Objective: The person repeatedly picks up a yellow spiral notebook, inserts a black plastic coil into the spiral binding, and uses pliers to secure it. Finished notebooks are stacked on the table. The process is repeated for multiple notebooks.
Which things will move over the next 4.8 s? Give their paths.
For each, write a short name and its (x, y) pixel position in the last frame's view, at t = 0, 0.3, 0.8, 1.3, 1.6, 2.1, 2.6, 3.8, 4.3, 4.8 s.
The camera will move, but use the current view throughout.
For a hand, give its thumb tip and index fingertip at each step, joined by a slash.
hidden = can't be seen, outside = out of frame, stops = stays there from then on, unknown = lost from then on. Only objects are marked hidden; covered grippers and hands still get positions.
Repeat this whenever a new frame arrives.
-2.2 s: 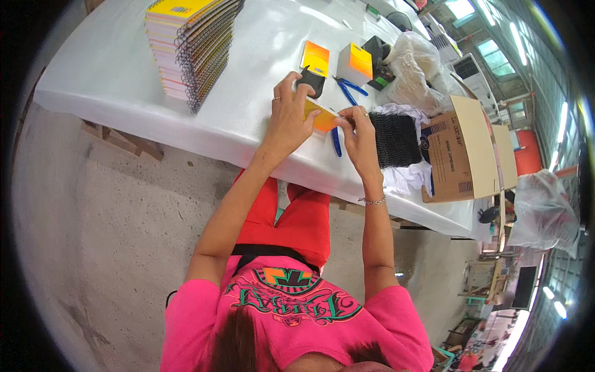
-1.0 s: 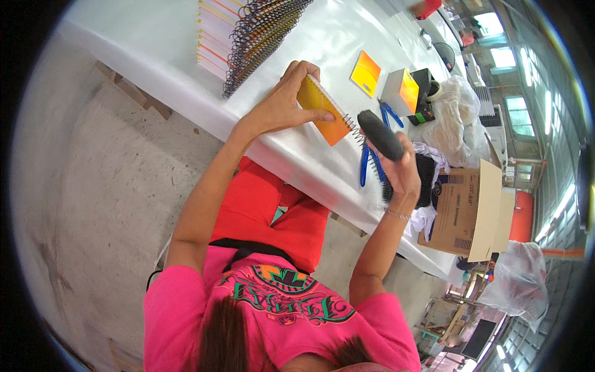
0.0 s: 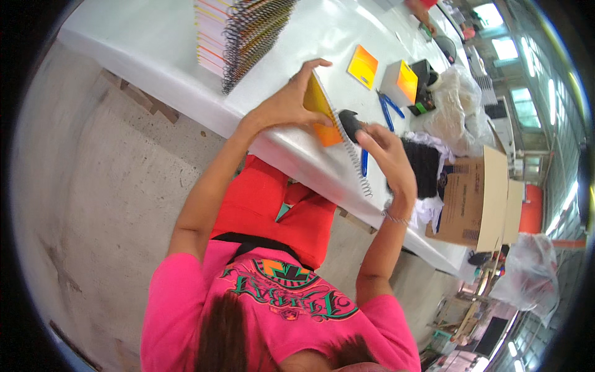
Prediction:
yellow-orange notebook: (322, 110) (324, 108) (328, 109) (328, 112) (329, 112) (336, 108) (339, 110) (338, 108) (356, 44) outside
black spiral coil: (351, 151) (349, 136) (345, 125) (341, 117) (341, 114) (344, 104) (350, 103) (349, 100) (375, 18) hidden
black oval pad tool: (353, 126) (354, 122) (354, 117) (369, 98) (357, 98) (363, 86) (372, 79) stops
blue-handled pliers: (365, 160) (365, 160) (365, 160) (365, 160) (365, 160) (365, 160) (389, 150) (331, 144) (371, 139) (370, 138)
left hand: (329, 125)/(328, 62) (332, 124)/(330, 63) (334, 123)/(333, 68) (333, 126)/(332, 72) (334, 123)/(332, 71) (335, 110)/(325, 75) (326, 94)/(323, 84) (310, 102)/(318, 92) (324, 26)/(319, 9) unknown
right hand: (358, 138)/(358, 136) (345, 125)/(354, 123) (344, 120)/(351, 122) (392, 92)/(374, 93) (369, 92)/(358, 101) (366, 95)/(369, 90) (371, 149)/(391, 138) (327, 126)/(313, 113) (358, 134)/(368, 123) (354, 133)/(364, 122)

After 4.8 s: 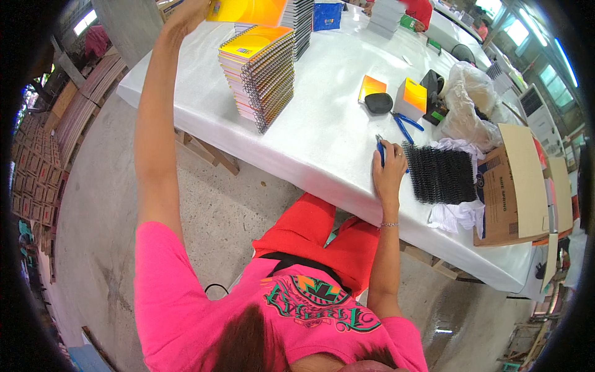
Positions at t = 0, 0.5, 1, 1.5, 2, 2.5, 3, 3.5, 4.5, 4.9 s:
yellow-orange notebook: (247, 9) (256, 37) (256, 44) (249, 48) (249, 49) (252, 40) stops
left hand: outside (288, 19)/(295, 32) (295, 30)/(298, 40) (291, 43)/(289, 37) (293, 41)/(285, 34) (192, 37)/(217, 33) (213, 40)/(232, 34) (212, 39)/(233, 34) (204, 43)/(231, 36) (174, 60)/(195, 42)
right hand: (378, 154)/(384, 142) (375, 154)/(382, 142) (377, 155)/(383, 143) (378, 154)/(384, 142) (376, 154)/(382, 142) (326, 42)/(315, 43) (294, 11)/(279, 34) (299, 16)/(286, 35) (296, 23)/(288, 19) (334, 43)/(335, 39)

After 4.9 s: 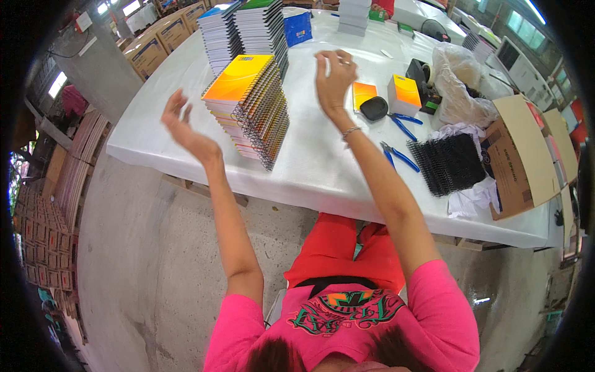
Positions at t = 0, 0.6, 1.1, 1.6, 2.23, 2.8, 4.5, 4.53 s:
yellow-orange notebook: (406, 90) (408, 90) (365, 167) (351, 167) (358, 172) (356, 172) (344, 168) (344, 167)
black spiral coil: hidden hidden hidden hidden hidden (412, 171) (400, 171) (400, 170)
left hand: (162, 119)/(177, 92) (306, 155)/(317, 146) (351, 166)/(368, 154) (329, 166)/(344, 155) (356, 174)/(341, 155) (363, 173)/(344, 160) (360, 167)/(353, 157) (359, 166)/(352, 156)
right hand: (318, 59)/(318, 55) (414, 100)/(422, 100) (378, 169)/(377, 158) (476, 174)/(480, 164) (490, 168)/(491, 163) (436, 149)/(437, 138) (376, 167)/(378, 164) (376, 166)/(379, 163)

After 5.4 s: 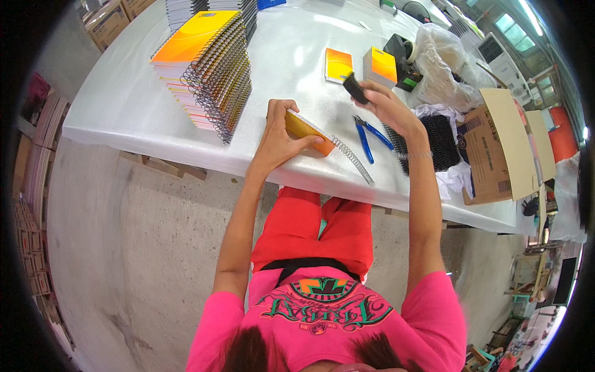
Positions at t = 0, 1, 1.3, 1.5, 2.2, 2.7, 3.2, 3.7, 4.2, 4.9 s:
black spiral coil: (352, 158) (346, 165) (353, 169) (345, 161) (331, 151) (319, 140) (321, 123) (320, 115) (323, 118) (324, 119)
black oval pad tool: (356, 89) (352, 130) (340, 143) (339, 136) (326, 130) (313, 114) (329, 105) (333, 108) stops
blue-handled pliers: (370, 135) (370, 135) (370, 135) (370, 135) (370, 135) (370, 135) (370, 135) (381, 137) (302, 157) (303, 172)
left hand: (318, 139)/(293, 109) (318, 148)/(294, 112) (316, 147)/(292, 104) (318, 148)/(291, 97) (317, 149)/(294, 99) (315, 145)/(296, 97) (311, 128)/(293, 102) (296, 122)/(295, 117) (290, 127)/(297, 116) (286, 132)/(295, 117)
right hand: (362, 97)/(353, 89) (352, 144)/(350, 138) (358, 150)/(353, 145) (344, 147)/(347, 141) (333, 132)/(332, 131) (318, 125)/(322, 119) (330, 111)/(342, 93) (365, 144)/(387, 124) (294, 174)/(306, 140) (299, 170)/(293, 154)

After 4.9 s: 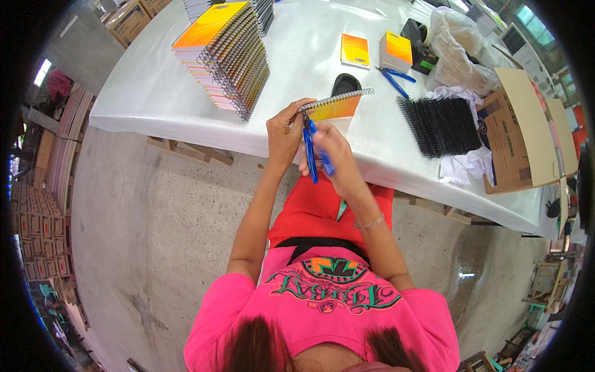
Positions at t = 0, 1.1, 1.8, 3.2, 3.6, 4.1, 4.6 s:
yellow-orange notebook: (332, 108) (212, 16) (213, 22) (204, 25) stops
yellow-orange notebook: (399, 47) (399, 47) (399, 47) (348, 123) (331, 122) stops
black spiral coil: (337, 98) (186, 8) (193, 17) hidden hidden hidden hidden
blue-handled pliers: (313, 144) (386, 116) (387, 116) (390, 124) stops
left hand: (301, 111)/(308, 97) (178, 17)/(172, 21) (183, 31)/(179, 36) (333, 121)/(356, 102) (320, 122)/(336, 109) (364, 136)/(343, 116) (363, 131)/(344, 114)
right hand: (310, 144)/(306, 129) (380, 122)/(386, 106) (381, 121)/(386, 106) (378, 125)/(376, 113) (469, 135)/(476, 131) (476, 131)/(478, 131) (401, 122)/(401, 112)

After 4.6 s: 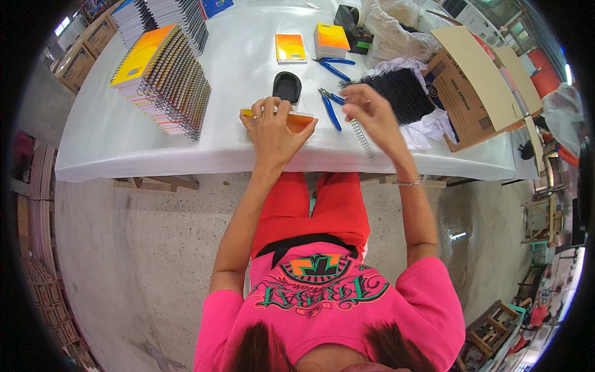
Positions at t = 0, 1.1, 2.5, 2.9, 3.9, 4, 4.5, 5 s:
yellow-orange notebook: (279, 120) (282, 117) (270, 116) (269, 119) (267, 119) (268, 119) (265, 119) (271, 126)
black spiral coil: (358, 128) (325, 117) (317, 122) (326, 136) (312, 133) (305, 128) (294, 124) (286, 127)
black oval pad tool: (286, 87) (286, 87) (288, 87) (300, 108) (296, 112) (301, 101) (291, 94) (270, 107)
left hand: (311, 124)/(289, 112) (313, 121)/(290, 109) (274, 118)/(246, 97) (275, 122)/(245, 101) (276, 125)/(243, 90) (276, 124)/(240, 86) (275, 129)/(243, 89) (273, 128)/(246, 89)
right hand: (346, 106)/(344, 96) (323, 118)/(324, 114) (295, 103)/(293, 86) (313, 113)/(309, 108) (311, 120)/(306, 116) (306, 117)/(305, 113) (288, 110)/(296, 102) (275, 113)/(279, 107)

